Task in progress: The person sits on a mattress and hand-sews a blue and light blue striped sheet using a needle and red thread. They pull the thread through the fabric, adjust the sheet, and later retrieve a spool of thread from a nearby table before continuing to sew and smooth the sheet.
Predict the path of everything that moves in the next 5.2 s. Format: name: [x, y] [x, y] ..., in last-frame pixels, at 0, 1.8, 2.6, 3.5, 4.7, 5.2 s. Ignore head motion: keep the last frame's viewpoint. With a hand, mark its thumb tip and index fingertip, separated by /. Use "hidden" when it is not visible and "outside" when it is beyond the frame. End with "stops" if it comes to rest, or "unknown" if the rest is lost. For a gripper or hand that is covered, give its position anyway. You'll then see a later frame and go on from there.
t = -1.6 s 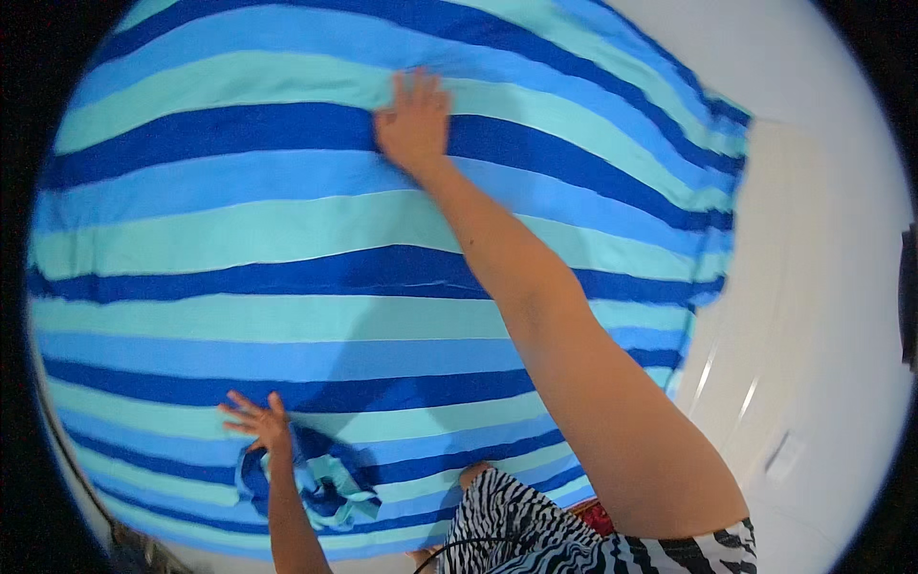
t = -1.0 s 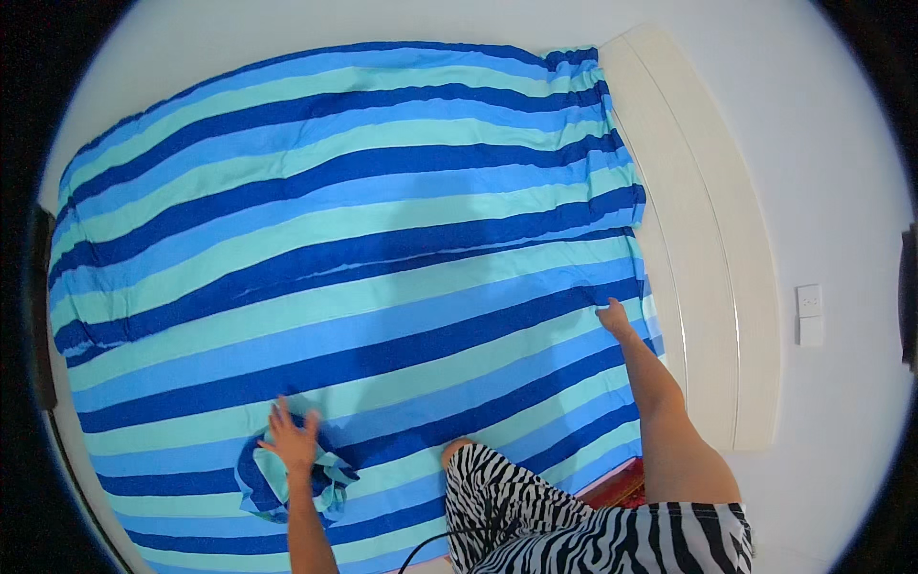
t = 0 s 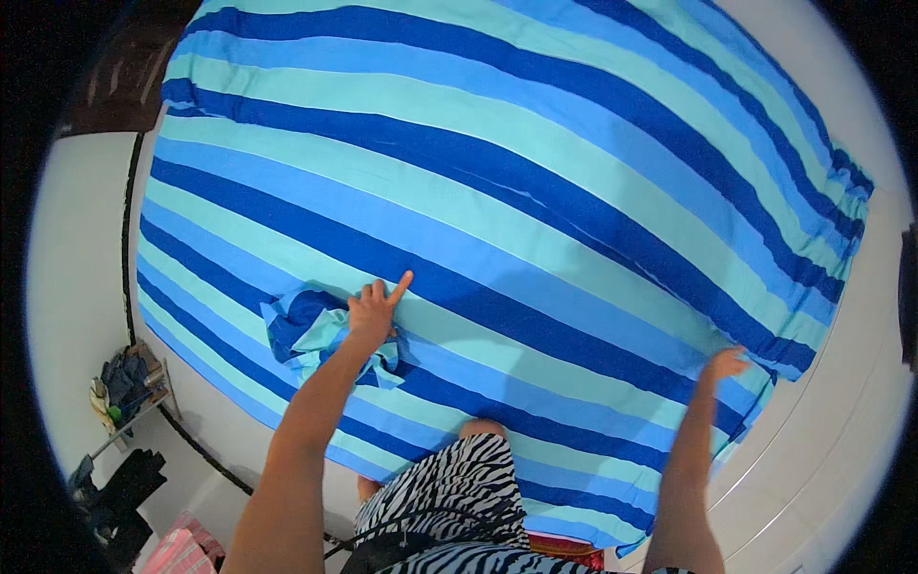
blue striped quilt: [559, 122] [559, 122] [559, 122] [559, 122] [559, 122] [290, 20]
blue striped pillowcase: [330, 339] [172, 506] [80, 392] [100, 217] [161, 266] [161, 266]
left hand: [391, 334]/[409, 272] [159, 534]/[160, 523] [66, 408]/[67, 401] [47, 243]/[49, 232] [159, 54]/[166, 41] [198, 18]/[198, 20]
right hand: [740, 344]/[747, 363] [268, 406]/[276, 396] [84, 379]/[85, 366] [81, 239]/[85, 231] [183, 100]/[189, 87] [151, 112]/[158, 107]

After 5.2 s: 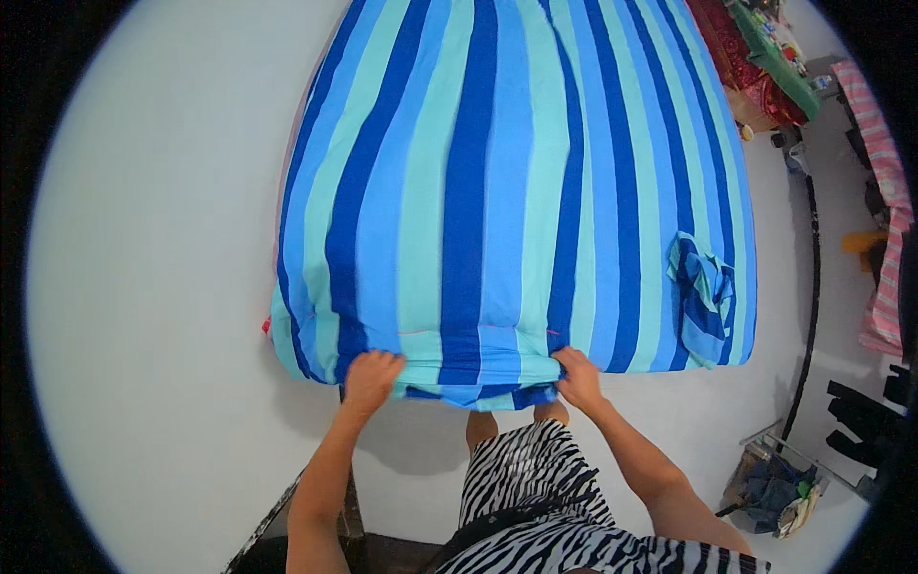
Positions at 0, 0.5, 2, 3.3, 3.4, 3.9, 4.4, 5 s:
blue striped quilt: [438, 158] [440, 144] [429, 166] [429, 135] [418, 140] [421, 124] [449, 125] [511, 174]
left hand: [393, 370]/[401, 358] [479, 191]/[464, 157] [384, 225]/[367, 201] [265, 254]/[263, 260] [262, 268]/[260, 272] [277, 312]/[275, 312] [576, 278]/[532, 220] [661, 225]/[663, 204]
right hand: [558, 369]/[551, 351] [552, 382]/[547, 365] [513, 206]/[520, 186] [559, 182]/[573, 172] [553, 166]/[570, 148] [507, 216]/[516, 188] [475, 323]/[473, 286] [780, 286]/[763, 275]

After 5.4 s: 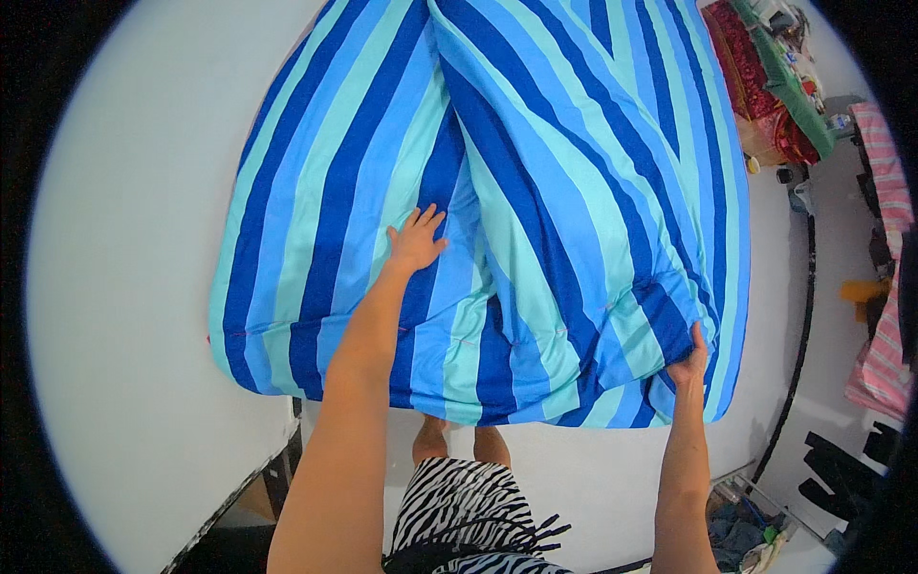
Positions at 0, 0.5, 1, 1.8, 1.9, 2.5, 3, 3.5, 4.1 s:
blue striped quilt: [466, 201] [463, 165] [353, 155] [375, 219] [379, 204] [403, 170] stops
blue striped pillowcase: [682, 352] [682, 352] [682, 352] [682, 352] [682, 352] [682, 352] [682, 352] [649, 359] outside
left hand: [445, 241]/[438, 211] [303, 370]/[310, 379] [232, 373]/[252, 351] [204, 407]/[205, 399] [211, 399]/[213, 392] [234, 374]/[211, 366] [356, 447]/[346, 418] [329, 489]/[332, 479] outside/[286, 568]
right hand: [696, 324]/[676, 318] [731, 339]/[717, 325] [284, 466]/[237, 427] [472, 366]/[504, 357] [469, 368]/[487, 362] [497, 370]/[509, 352] [506, 413]/[505, 391] [618, 365]/[615, 357] outside

